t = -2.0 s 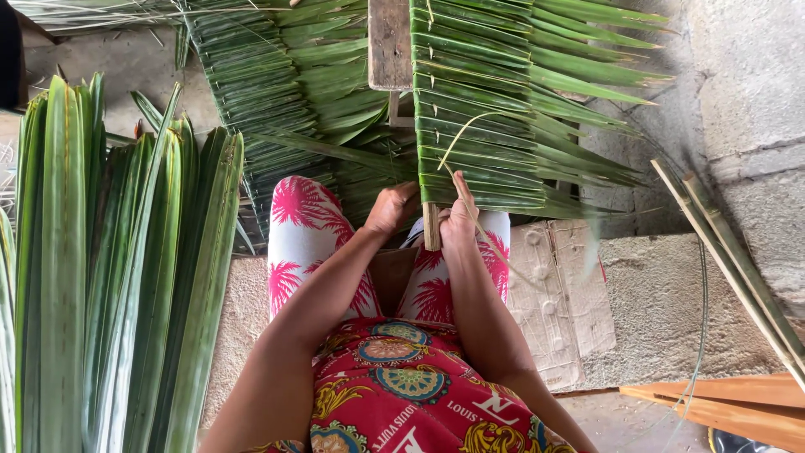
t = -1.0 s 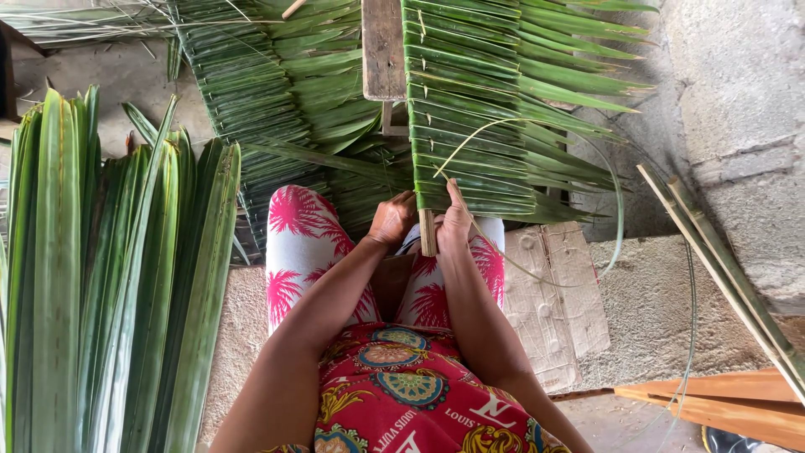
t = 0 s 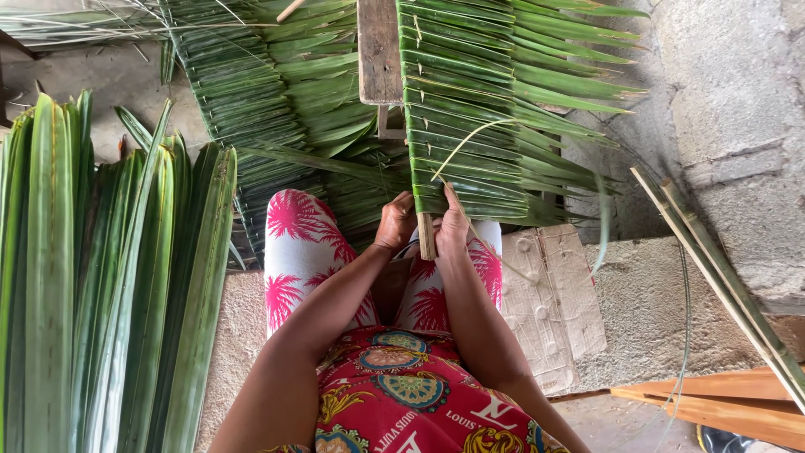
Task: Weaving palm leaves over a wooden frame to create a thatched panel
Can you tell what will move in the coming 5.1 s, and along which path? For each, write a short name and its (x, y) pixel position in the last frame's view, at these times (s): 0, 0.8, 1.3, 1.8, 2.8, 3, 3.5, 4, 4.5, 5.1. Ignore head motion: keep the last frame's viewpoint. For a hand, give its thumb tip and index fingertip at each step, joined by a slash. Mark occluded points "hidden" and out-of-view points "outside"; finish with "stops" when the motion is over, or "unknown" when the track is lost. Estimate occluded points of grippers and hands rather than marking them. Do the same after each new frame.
thin stitching strip: (560, 132) (514, 155) (480, 138) (467, 137) (450, 136) (452, 137) (470, 138) (468, 154) (500, 124) (533, 65)
palm thatch panel on a wooden stick: (488, 106) (492, 75) (492, 58) (501, 60) (502, 56) (500, 58) (496, 60) (500, 61) (491, 68) (490, 84)
left hand: (423, 206)/(422, 211) (435, 190)/(427, 193) (438, 120)/(445, 125) unknown
right hand: (444, 180)/(446, 195) (445, 181)/(440, 196) (438, 175)/(445, 203) (438, 176)/(443, 197) (441, 169)/(447, 197) (445, 169)/(447, 196) (440, 180)/(437, 193) (442, 188)/(440, 210) (435, 204)/(440, 192) (436, 186)/(443, 204)

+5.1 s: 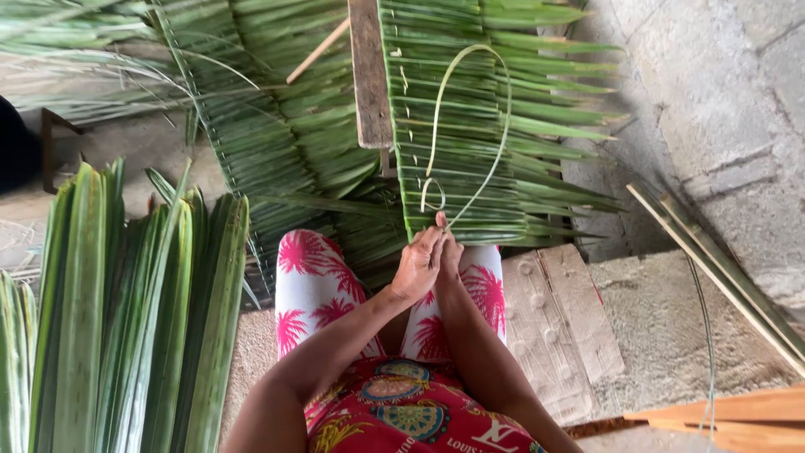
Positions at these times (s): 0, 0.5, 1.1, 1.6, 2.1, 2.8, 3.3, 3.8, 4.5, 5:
thin stitching strip: (508, 101) (503, 179) (518, 152) (526, 153) (453, 155) (472, 79) (467, 88) (441, 117) stops
palm thatch panel on a wooden stick: (478, 120) (476, 142) (474, 138) (475, 135) (470, 121) (453, 102) (457, 110) stops
left hand: (444, 239)/(447, 238) (479, 342)/(485, 334) (463, 329)/(467, 326) (464, 341)/(464, 340) (437, 336)/(456, 294) (409, 246)/(401, 224) (394, 237)/(392, 219) (281, 242)/(277, 235) (172, 307)/(159, 310) (168, 307)/(154, 311)
right hand: (437, 215)/(447, 232) (438, 209)/(445, 231) (434, 209)/(446, 230) (435, 208)/(451, 230) (435, 211)/(441, 225) (443, 223)/(412, 228) (426, 221)/(405, 233) (429, 253)/(425, 258) (368, 322)/(360, 306) (357, 273)/(349, 266)

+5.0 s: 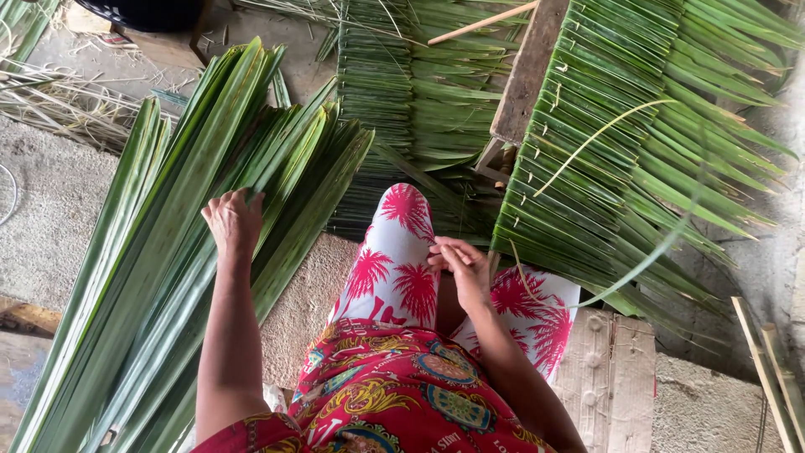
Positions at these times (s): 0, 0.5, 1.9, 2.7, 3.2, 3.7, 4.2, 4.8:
long dark green palm leaf with a hole: (208, 264) (210, 230) (353, 285) (354, 285) (353, 289) stops
left hand: (260, 194)/(246, 193) (252, 168)/(252, 168) (272, 199)/(264, 195) (292, 204)/(267, 188) (239, 172)/(239, 179) (242, 173)/(242, 172) (284, 195)/(256, 176) (256, 170)/(234, 159)
right hand: (442, 247)/(438, 238) (443, 248)/(434, 236) (458, 241)/(445, 214) stops

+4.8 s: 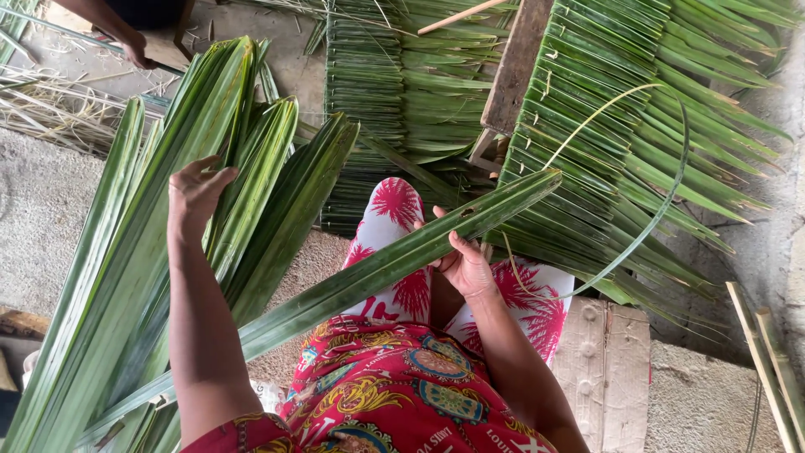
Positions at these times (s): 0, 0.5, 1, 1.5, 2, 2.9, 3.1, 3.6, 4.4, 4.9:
long bright green palm leaf: hidden hidden hidden hidden hidden hidden (191, 253) (189, 261) (181, 250) (166, 169)
left hand: (242, 169)/(220, 159) (265, 179)/(237, 163) (234, 196)/(224, 188) (241, 222)/(241, 210) (239, 219)/(237, 206) (232, 209)/(214, 207) (233, 205)/(214, 204) (248, 208)/(226, 198) (219, 179)/(200, 172) (271, 68)/(256, 43)

